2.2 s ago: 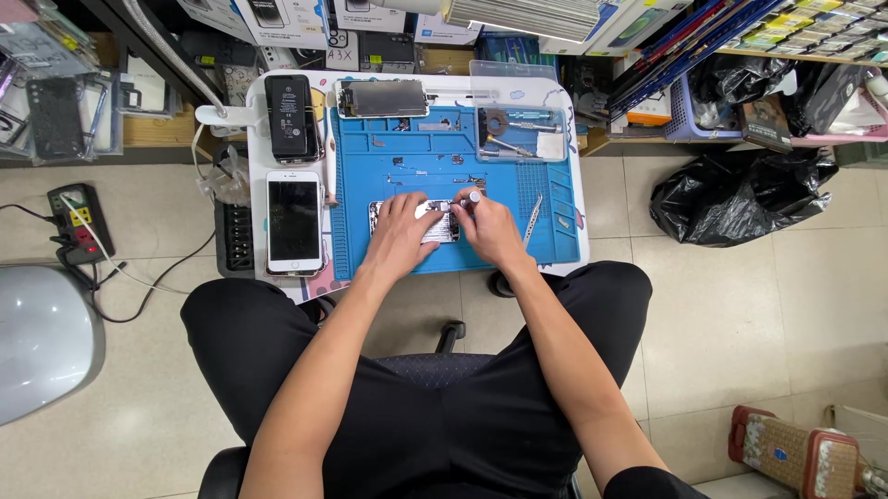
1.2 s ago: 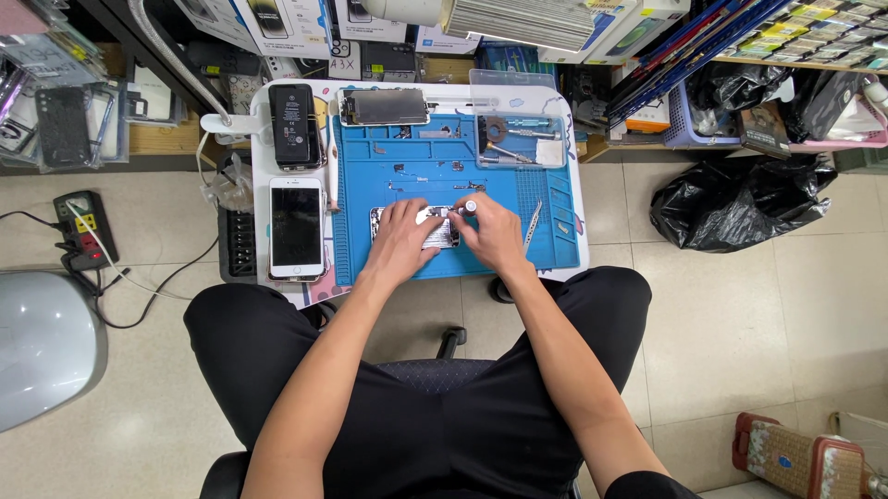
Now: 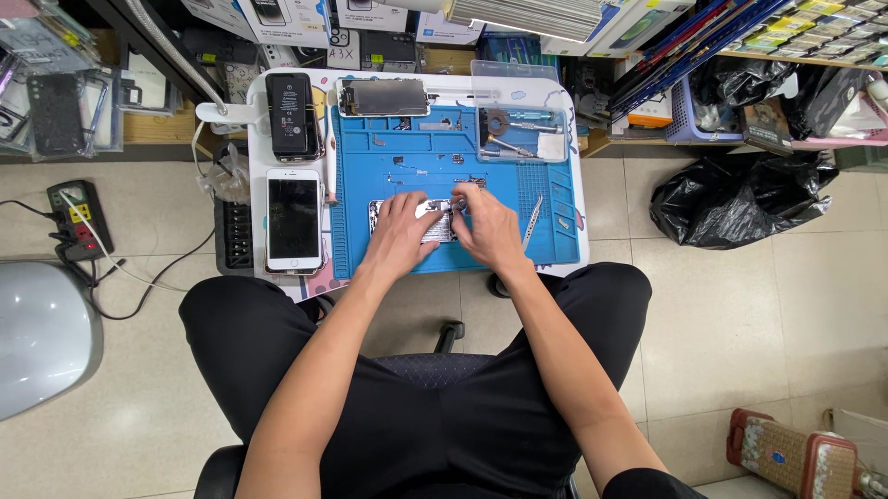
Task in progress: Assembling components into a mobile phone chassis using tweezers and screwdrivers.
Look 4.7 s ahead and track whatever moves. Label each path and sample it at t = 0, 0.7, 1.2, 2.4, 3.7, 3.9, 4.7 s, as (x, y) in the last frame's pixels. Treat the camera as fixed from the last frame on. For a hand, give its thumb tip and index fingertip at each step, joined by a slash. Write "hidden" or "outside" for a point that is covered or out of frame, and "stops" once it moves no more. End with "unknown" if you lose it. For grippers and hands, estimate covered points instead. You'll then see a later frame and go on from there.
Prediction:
right hand: (456, 208)/(454, 192) (459, 197)/(457, 188) (461, 201)/(459, 190) (460, 202)/(459, 193) (458, 205)/(459, 187) (458, 207)/(458, 183) (464, 205)/(472, 183)

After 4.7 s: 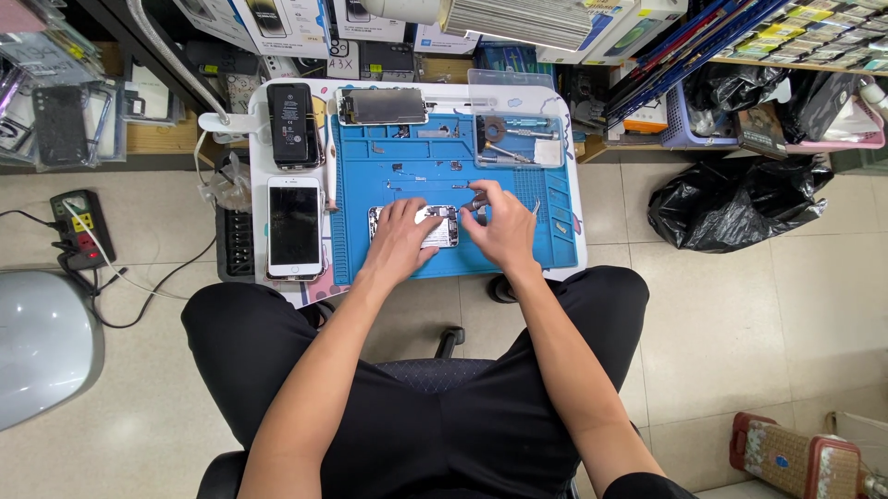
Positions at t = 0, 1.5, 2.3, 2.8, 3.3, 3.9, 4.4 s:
silver precision screwdriver: (476, 201) (524, 150) stops
metal tweezers: (536, 209) (536, 209) (504, 233) (505, 211) (490, 224) (481, 219) (480, 220)
right hand: (464, 212)/(472, 189) (524, 157)/(521, 144) (517, 217)/(504, 206) (482, 212)/(469, 220) (474, 229)/(476, 227) (464, 220)/(461, 219) (461, 221)/(460, 220)

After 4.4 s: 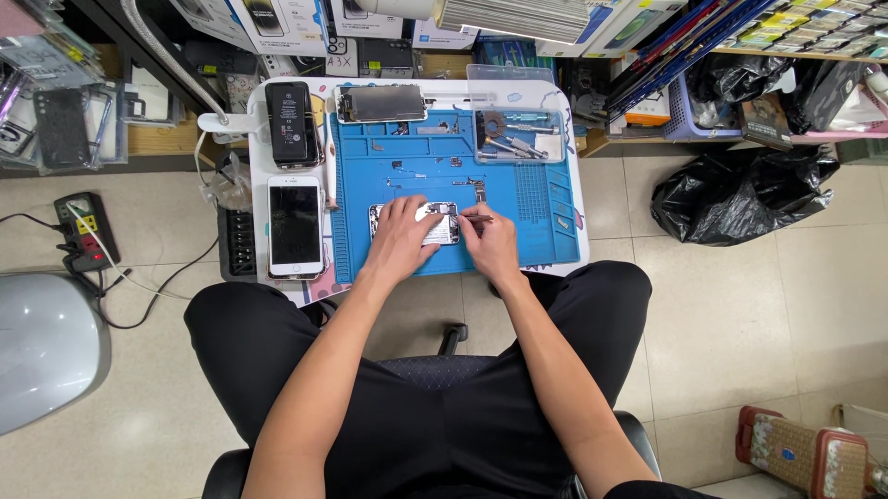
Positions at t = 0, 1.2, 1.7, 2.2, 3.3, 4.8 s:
metal tweezers: (476, 218) (475, 219) (475, 218) (488, 213) (479, 217) (494, 226)

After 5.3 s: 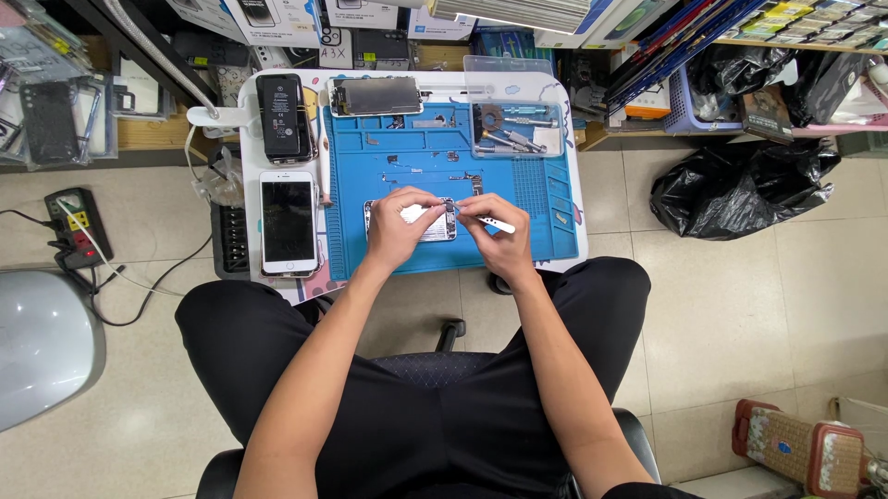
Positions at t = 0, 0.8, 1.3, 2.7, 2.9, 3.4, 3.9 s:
metal tweezers: (491, 222) (527, 187) (524, 189) (470, 210) (464, 213) (462, 214) (470, 207)
left hand: (438, 208)/(442, 205) (432, 223)/(433, 214) (431, 226)/(433, 218) (433, 231)/(431, 213) (431, 230)/(430, 214) (428, 225)/(428, 212) (425, 224)/(425, 213)
right hand: (459, 212)/(460, 216) (517, 187)/(519, 182) (513, 189)/(515, 185) (459, 214)/(457, 208) (452, 218)/(451, 214) (451, 219)/(448, 217) (455, 213)/(451, 209)

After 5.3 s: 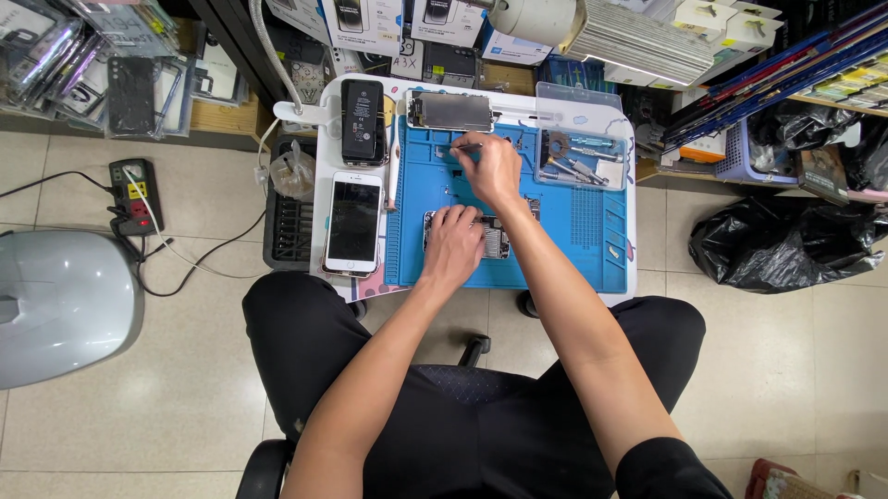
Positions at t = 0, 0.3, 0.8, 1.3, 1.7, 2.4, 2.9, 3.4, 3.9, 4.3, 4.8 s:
silver precision screwdriver: (587, 172) (587, 172) (587, 172) (587, 172) (587, 172) (587, 172) (580, 169) (583, 170) (606, 167) (579, 207) (543, 210)
metal tweezers: (466, 147) (484, 145) (583, 203) (609, 231) (599, 247) stops
left hand: (481, 238)/(477, 236) (480, 236)/(478, 236) (478, 235)/(478, 234) (476, 238)/(477, 238) (491, 245)/(495, 228) (501, 260)/(496, 228) stops
right hand: (458, 155)/(456, 150) (471, 150)/(471, 145) (556, 206)/(563, 181) (593, 239)/(601, 223) (586, 240)/(594, 229) (597, 179)/(595, 176) (588, 177)/(591, 176) (583, 176)/(587, 171) (596, 167)/(601, 161) (568, 212)/(572, 204) (532, 217)/(537, 212)

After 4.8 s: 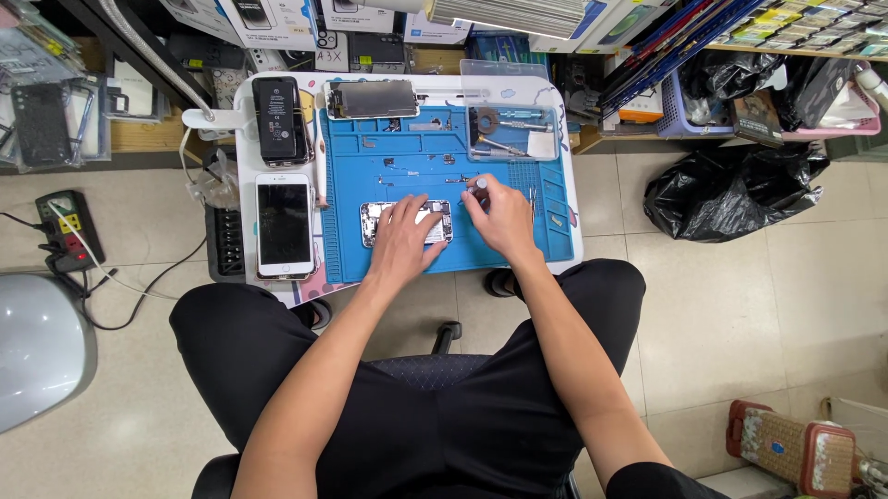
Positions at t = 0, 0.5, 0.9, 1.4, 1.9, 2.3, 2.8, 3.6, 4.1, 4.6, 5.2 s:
silver precision screwdriver: (475, 187) (471, 186) (466, 189) (463, 190) (460, 192) (459, 191) stops
right hand: (466, 195)/(471, 190) (460, 192)/(460, 186) (459, 196)/(457, 191) (456, 197)/(455, 192) (452, 199)/(452, 192) (452, 202)/(450, 189) (454, 201)/(448, 180) (453, 190)/(443, 173) stops

